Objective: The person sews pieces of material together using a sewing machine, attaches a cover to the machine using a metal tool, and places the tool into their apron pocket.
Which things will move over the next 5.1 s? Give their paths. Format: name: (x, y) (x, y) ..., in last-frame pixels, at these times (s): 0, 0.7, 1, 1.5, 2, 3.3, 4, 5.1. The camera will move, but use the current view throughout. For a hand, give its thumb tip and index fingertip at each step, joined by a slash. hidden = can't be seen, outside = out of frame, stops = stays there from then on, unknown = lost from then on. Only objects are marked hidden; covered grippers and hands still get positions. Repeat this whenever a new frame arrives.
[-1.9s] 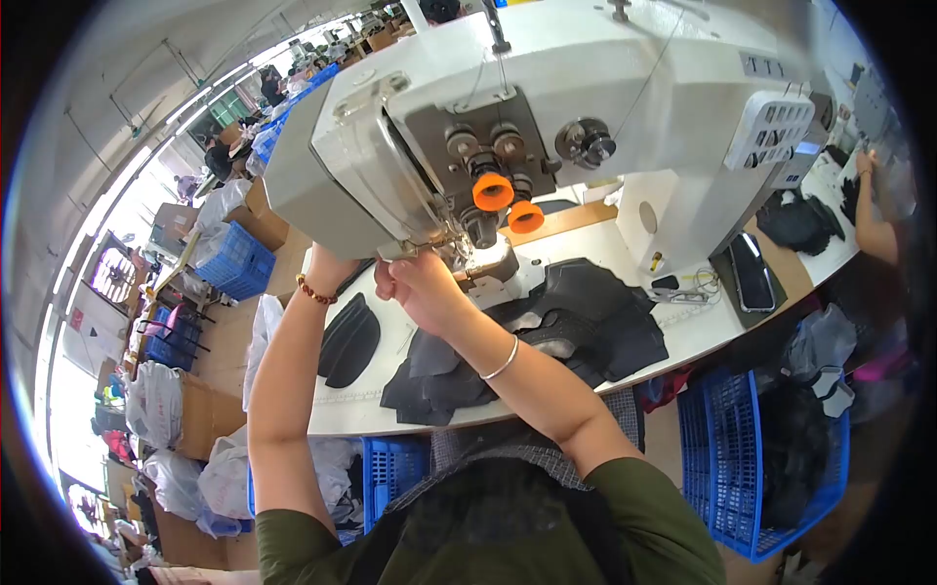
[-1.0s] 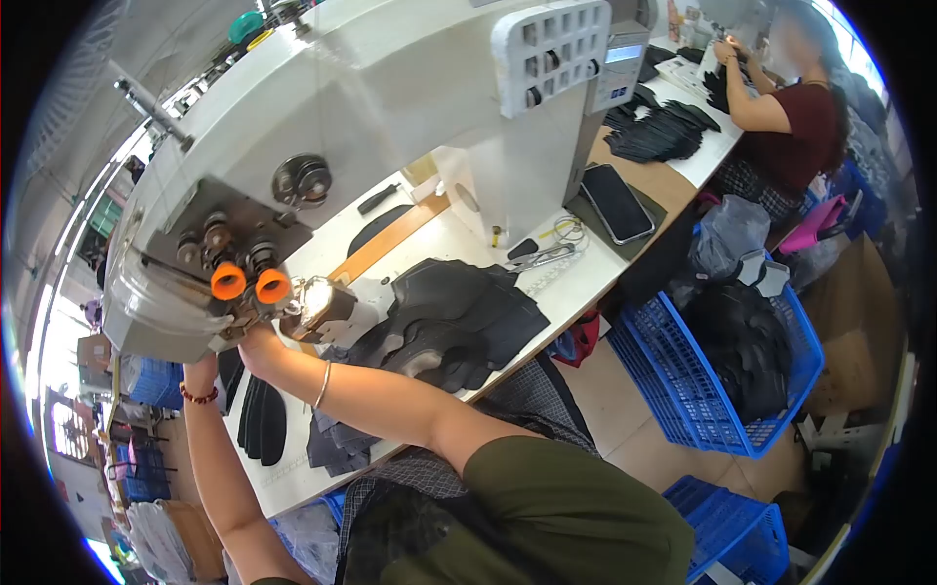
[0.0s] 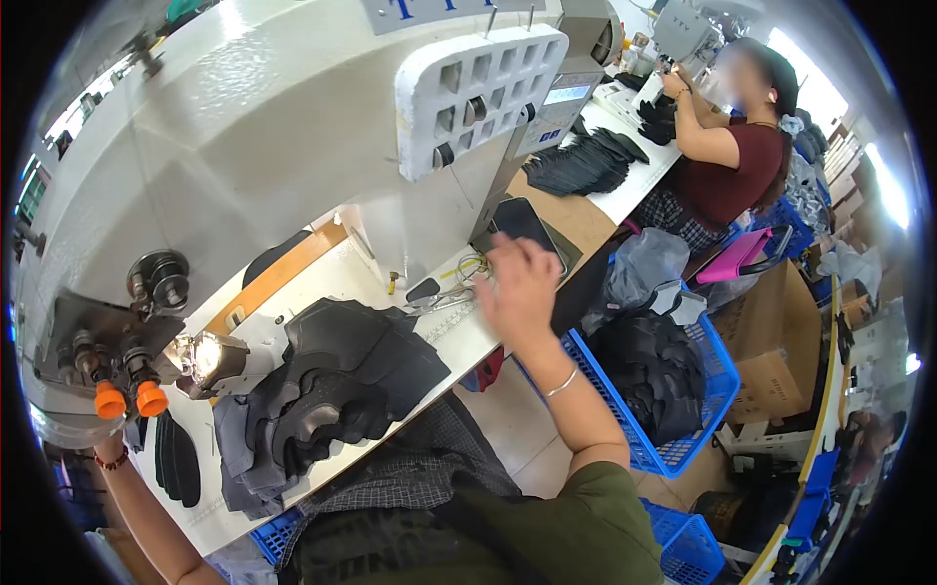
left hand: (101, 391)/(103, 380) (93, 385)/(93, 370) (95, 385)/(96, 368) (95, 391)/(96, 367) (88, 397)/(87, 377) (88, 382)/(90, 367) (97, 386)/(92, 372) (94, 385)/(91, 377)
right hand: (474, 286)/(485, 264) (124, 384)/(122, 368) (121, 379)/(119, 364) (119, 378)/(117, 364) (116, 385)/(115, 374) (124, 389)/(118, 373) (131, 362)/(128, 350) (126, 373)/(131, 356)

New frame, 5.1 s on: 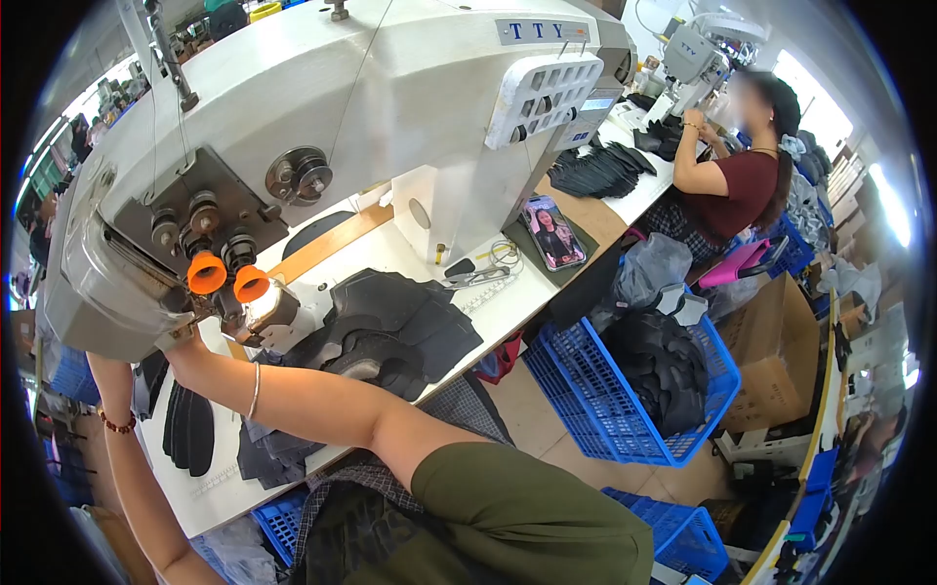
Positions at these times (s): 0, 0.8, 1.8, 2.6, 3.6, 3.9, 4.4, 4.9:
left hand: (117, 331)/(116, 323) (106, 318)/(115, 301) (117, 312)/(123, 295) (136, 318)/(144, 317) (147, 324)/(145, 319) (142, 318)/(138, 307) (127, 312)/(127, 294) (139, 317)/(135, 307)
right hand: (152, 327)/(159, 313) (152, 316)/(162, 301) (169, 312)/(167, 295) (140, 312)/(142, 306) (169, 305)/(166, 288) (169, 309)/(175, 283) (163, 317)/(175, 288) (163, 315)/(174, 284)

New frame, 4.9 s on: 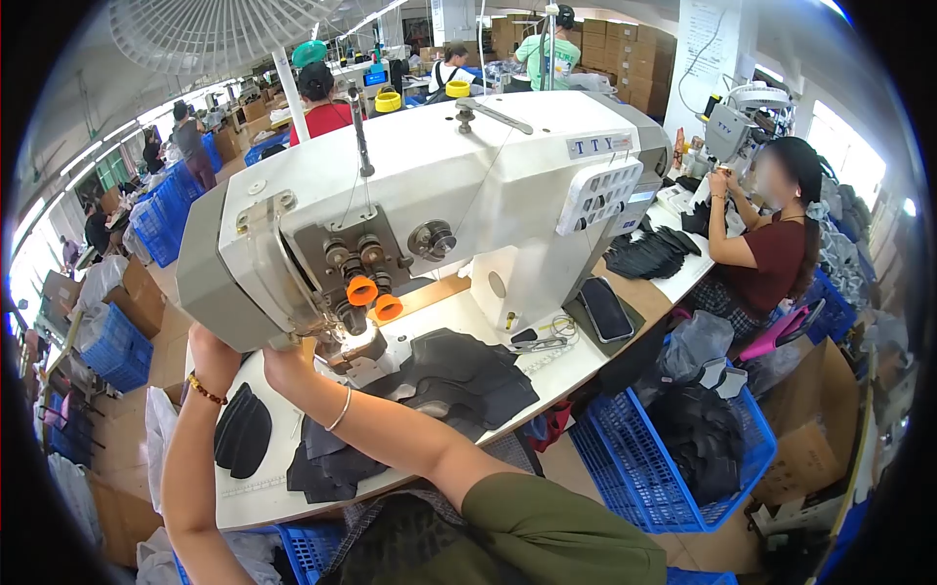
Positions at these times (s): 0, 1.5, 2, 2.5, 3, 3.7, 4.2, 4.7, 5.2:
slim metal tool: hidden hidden hidden hidden hidden (252, 307) (231, 403) (200, 355) (163, 275)
left hand: (237, 321)/(235, 312) (237, 312)/(242, 311) (238, 313)/(233, 308) (237, 314)/(233, 305) (244, 315)/(239, 310) (244, 315)/(235, 308) (241, 408)/(239, 408) (166, 358)/(177, 367) (146, 283)/(157, 292)
right hand: (253, 328)/(268, 306) (259, 317)/(264, 306) (258, 305)/(263, 303) (259, 307)/(260, 311) (302, 448)/(298, 451) (353, 450)/(350, 453) (365, 465)/(351, 457) (234, 416)/(194, 409) (154, 259)/(160, 252)

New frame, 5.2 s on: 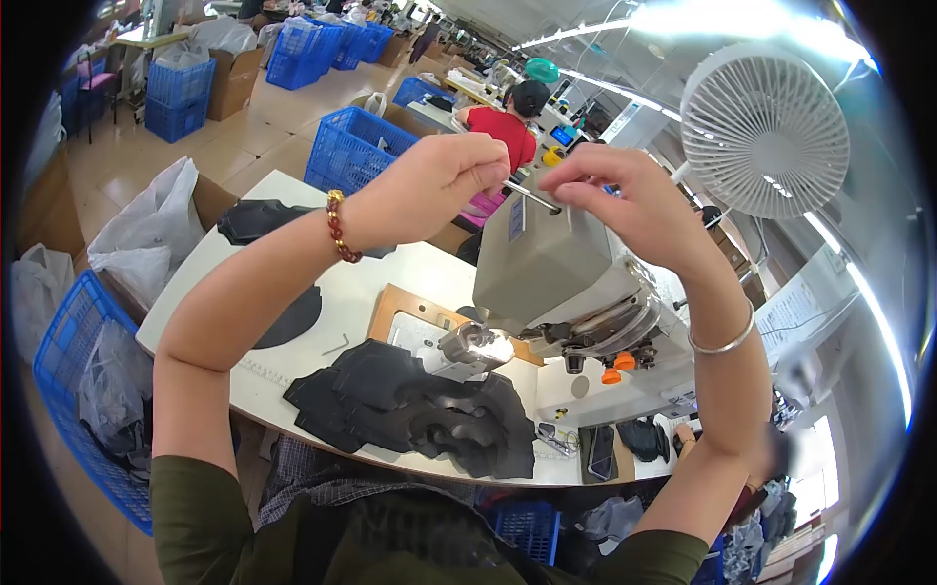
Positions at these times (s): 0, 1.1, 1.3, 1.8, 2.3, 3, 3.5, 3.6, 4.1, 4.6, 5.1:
left hand: (499, 171)/(487, 184) (500, 163)/(495, 157) (502, 174)/(516, 173) (498, 184)/(477, 197) (482, 159)/(473, 167) (497, 179)/(495, 172) (485, 171)/(473, 176) (494, 157)/(489, 159) (488, 161)/(485, 166) (516, 164)/(498, 187) (456, 141)/(455, 144)
right hand: (563, 190)/(554, 183) (506, 202)/(506, 179) (496, 191)/(490, 183) (498, 197)/(495, 171) (509, 187)/(497, 169) (500, 199)/(498, 186) (491, 178)/(484, 154) (485, 173)/(481, 148) (480, 187)/(480, 156) (487, 194)/(480, 167) (476, 175)/(477, 150)

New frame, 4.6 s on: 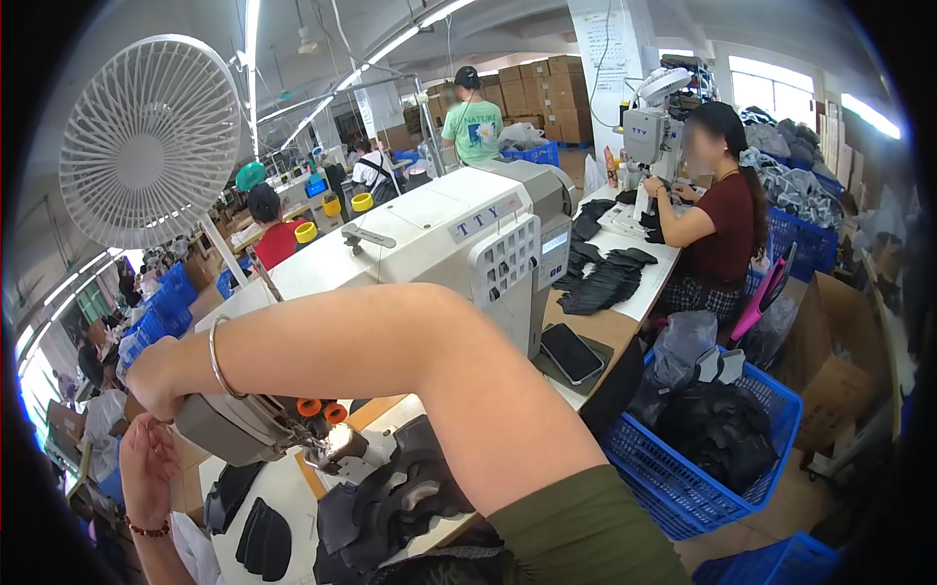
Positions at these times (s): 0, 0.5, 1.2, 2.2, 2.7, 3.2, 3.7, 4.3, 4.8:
slim metal tool: hidden hidden hidden hidden hidden hidden (346, 538) (453, 495) (447, 504)
left hand: (135, 418)/(154, 424) (144, 412)/(147, 412) (141, 417)/(147, 423) (146, 397)/(145, 396) (146, 412)/(146, 416) (124, 426)/(121, 431) (285, 518)/(284, 523) (310, 511)/(301, 518) (306, 528)/(302, 528)
right hand: (174, 415)/(166, 402) (163, 414)/(158, 396) (169, 430)/(160, 414) (170, 418)/(162, 400) (168, 410)/(165, 402) (147, 430)/(155, 404) (350, 554)/(328, 543) (438, 504)/(437, 506) (430, 515)/(430, 515)

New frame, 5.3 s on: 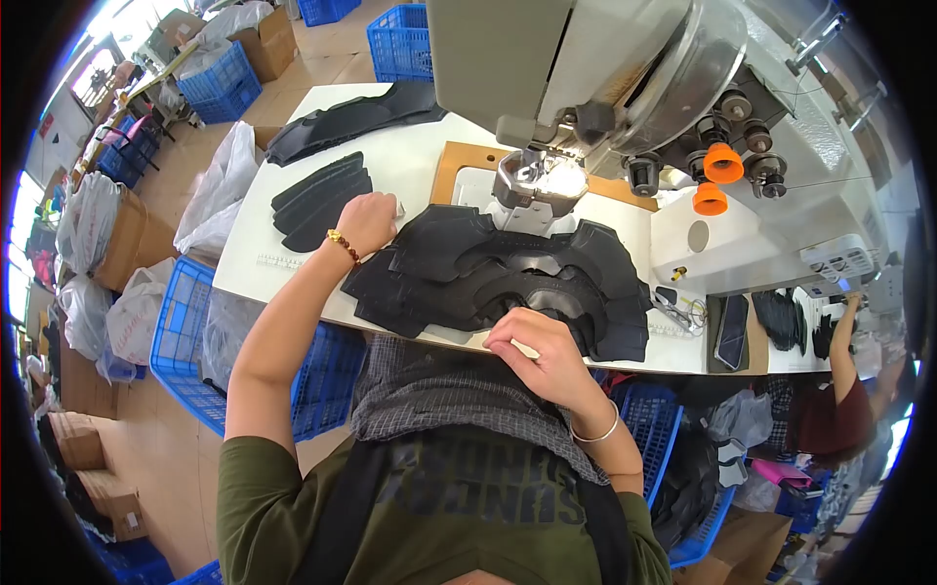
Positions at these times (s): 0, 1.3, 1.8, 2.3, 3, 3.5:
slim metal tool: (524, 350) (599, 447) (528, 421) (538, 411) (521, 417) (513, 411)
left hand: (387, 222)/(386, 215) (515, 423)/(525, 418) (462, 390)/(468, 385) (469, 392)/(470, 385) (472, 395)/(474, 387) (479, 395)/(481, 386)
right hand: (496, 344)/(496, 342) (606, 447)/(612, 441) (536, 426)/(552, 421) (544, 425)/(567, 422) (530, 427)/(551, 421) (525, 419)/(539, 409)

